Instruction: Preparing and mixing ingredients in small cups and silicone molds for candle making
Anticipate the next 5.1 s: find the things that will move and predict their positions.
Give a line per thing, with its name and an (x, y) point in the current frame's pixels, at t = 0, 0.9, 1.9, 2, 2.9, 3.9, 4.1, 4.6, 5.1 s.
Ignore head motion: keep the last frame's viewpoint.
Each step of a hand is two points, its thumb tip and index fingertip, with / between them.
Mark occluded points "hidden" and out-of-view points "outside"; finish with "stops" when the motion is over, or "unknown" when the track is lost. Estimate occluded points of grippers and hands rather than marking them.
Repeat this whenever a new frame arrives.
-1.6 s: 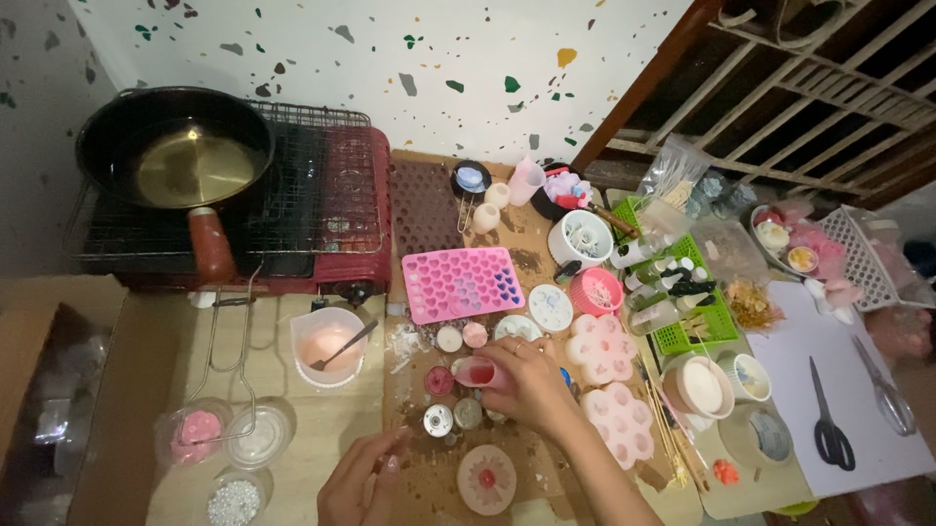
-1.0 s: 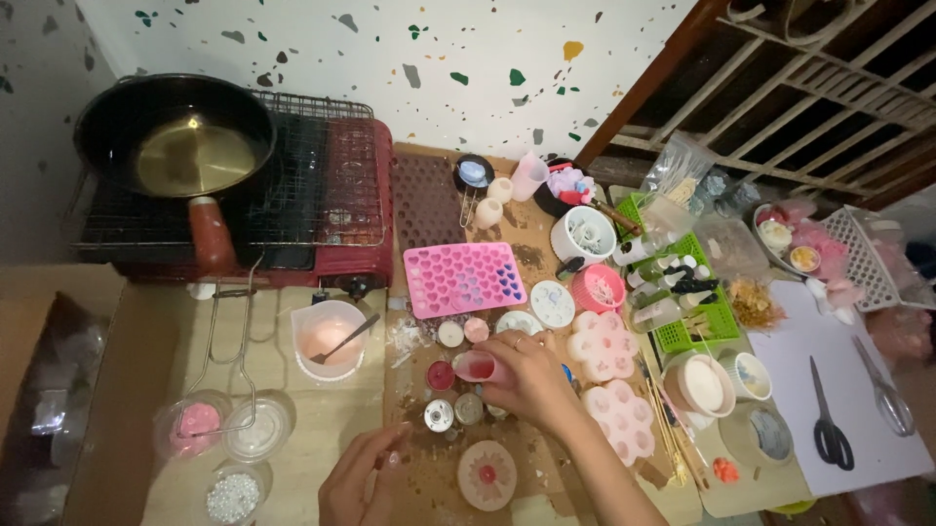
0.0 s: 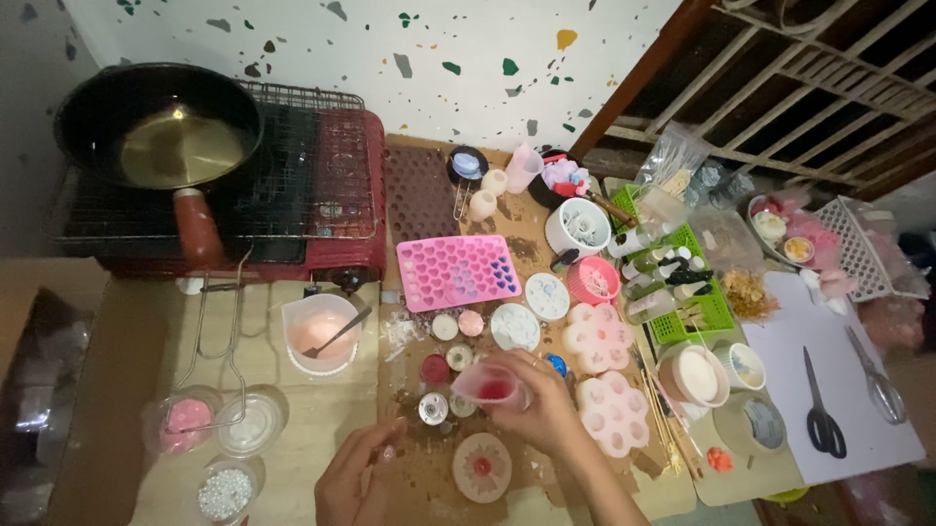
small pink pouring cup: (490, 386) (472, 406) (472, 405) (473, 405) (471, 407) (492, 396) (506, 418) (444, 428) (318, 429)
left hand: (389, 457)/(401, 429) (387, 463)/(398, 434) (391, 463)/(401, 433) (390, 461)/(403, 431) (391, 462)/(401, 432) (387, 464)/(396, 435) (388, 464)/(398, 434) (332, 466)/(332, 436) (303, 493)/(299, 459)
right hand: (493, 415)/(483, 362) (479, 435)/(461, 383) (480, 433)/(463, 381) (480, 434)/(461, 381) (479, 434)/(454, 385) (498, 434)/(489, 369) (486, 464)/(507, 387) (432, 461)/(463, 403) (305, 478)/(375, 406)

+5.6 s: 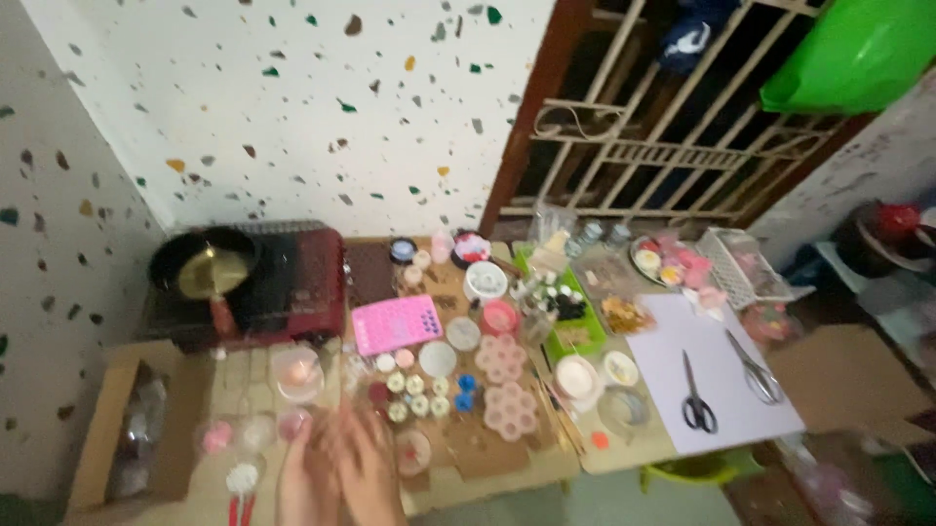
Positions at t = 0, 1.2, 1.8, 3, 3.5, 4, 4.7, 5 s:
black saucepan with wooden handle: (206, 266) (206, 266) (206, 266) (206, 266) (206, 266) (225, 253) (322, 297) (340, 336)
left hand: (308, 428)/(331, 413) (344, 389)/(380, 401) (373, 428)/(384, 440) (329, 398)/(324, 376) (274, 416)/(232, 383) (229, 419)/(194, 395) (211, 405)/(187, 392) (216, 399)/(220, 379)
right hand: (340, 445)/(344, 403) (316, 480)/(335, 422) (356, 455)/(359, 430) (438, 392)/(465, 364) (252, 302)/(271, 309) (243, 309)/(247, 316) (357, 369)/(359, 360) (374, 411)/(389, 422)

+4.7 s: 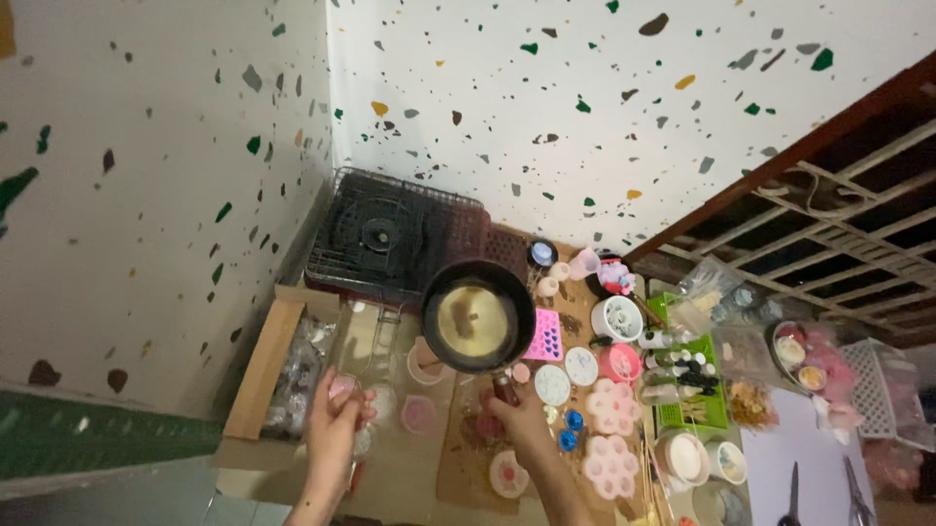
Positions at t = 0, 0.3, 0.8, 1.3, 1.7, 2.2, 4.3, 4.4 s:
black saucepan with wooden handle: (478, 317) (485, 364) (482, 375) (474, 384) (477, 380) (481, 346) (384, 210) (384, 210)
clear bottle with white label: (663, 394) (663, 394) (663, 394) (663, 394) (663, 394) (663, 394) (696, 397) (708, 410)
left hand: (356, 400)/(330, 371) (365, 399)/(366, 373) (364, 403)/(366, 380) (358, 402)/(359, 382) (356, 402)/(358, 381) (345, 398)/(349, 377) (564, 471)/(576, 454) (606, 477)/(596, 440)
right hand: (492, 404)/(492, 391) (493, 446)/(506, 464) (494, 461)/(497, 469) (491, 468)/(503, 478) (492, 467)/(491, 467) (502, 432)/(503, 441) (683, 390)/(695, 394) (698, 402)/(705, 394)

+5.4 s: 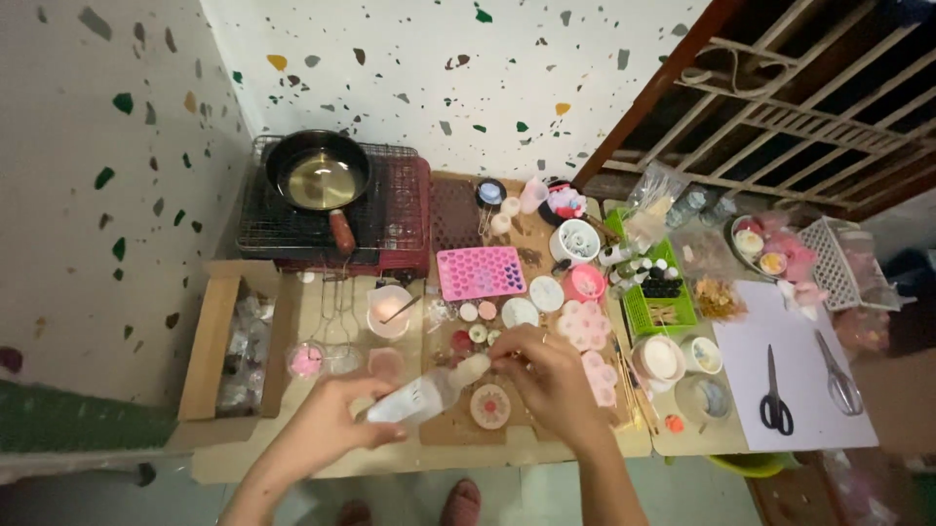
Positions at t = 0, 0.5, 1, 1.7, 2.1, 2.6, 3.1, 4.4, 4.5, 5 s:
clear bottle with white label: (417, 399) (304, 400) (342, 381) (365, 381) (370, 373) (378, 370) (386, 363) (366, 359) stops
small metal spoon: (401, 310) (401, 310) (403, 317) (445, 381) (441, 386) (444, 389) (439, 389) stops
left hand: (395, 441)/(400, 402) (313, 441)/(303, 399) (351, 421)/(334, 380) (352, 414)/(357, 379) (350, 403)/(365, 372) (357, 399)/(373, 372) (369, 389)/(383, 365) (350, 396)/(359, 356) (347, 395)/(359, 357) (347, 390)/(370, 361)
right hand: (497, 366)/(496, 357) (468, 418)/(465, 400) (412, 309)/(412, 304) (479, 371)/(465, 371) (474, 378)/(463, 379) (469, 382)/(458, 381) (467, 382)/(456, 380) (475, 407)/(465, 400) (477, 409)/(467, 403) (476, 386)/(461, 386)

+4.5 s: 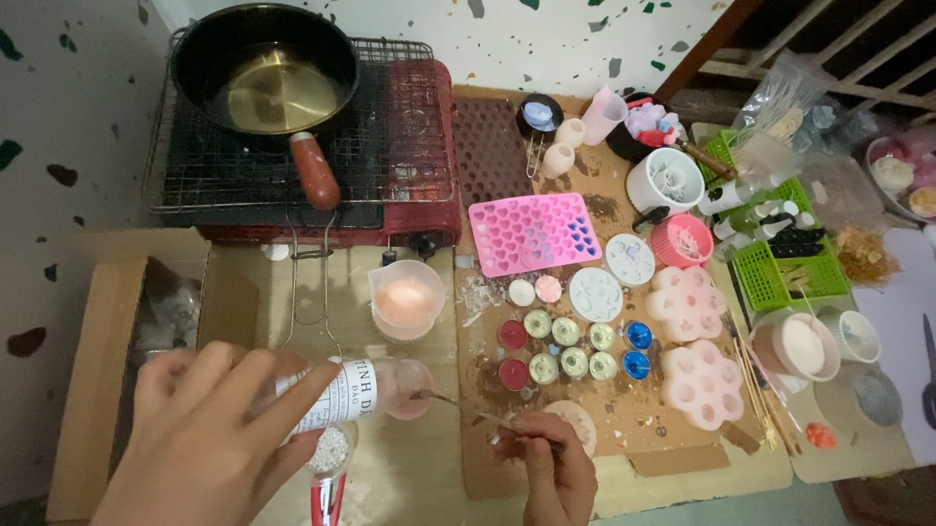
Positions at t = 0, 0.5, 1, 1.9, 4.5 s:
clear bottle with white label: (332, 394) (347, 391) (349, 387) (350, 383) (842, 420)
left hand: (313, 441)/(329, 371) (313, 430)/(352, 376) (309, 423)/(356, 373) (302, 425)/(353, 365) (778, 445)/(762, 378)
right hand: (535, 440)/(516, 428) (528, 397)/(503, 395) (527, 398)/(504, 395) (523, 399)/(502, 393) outside

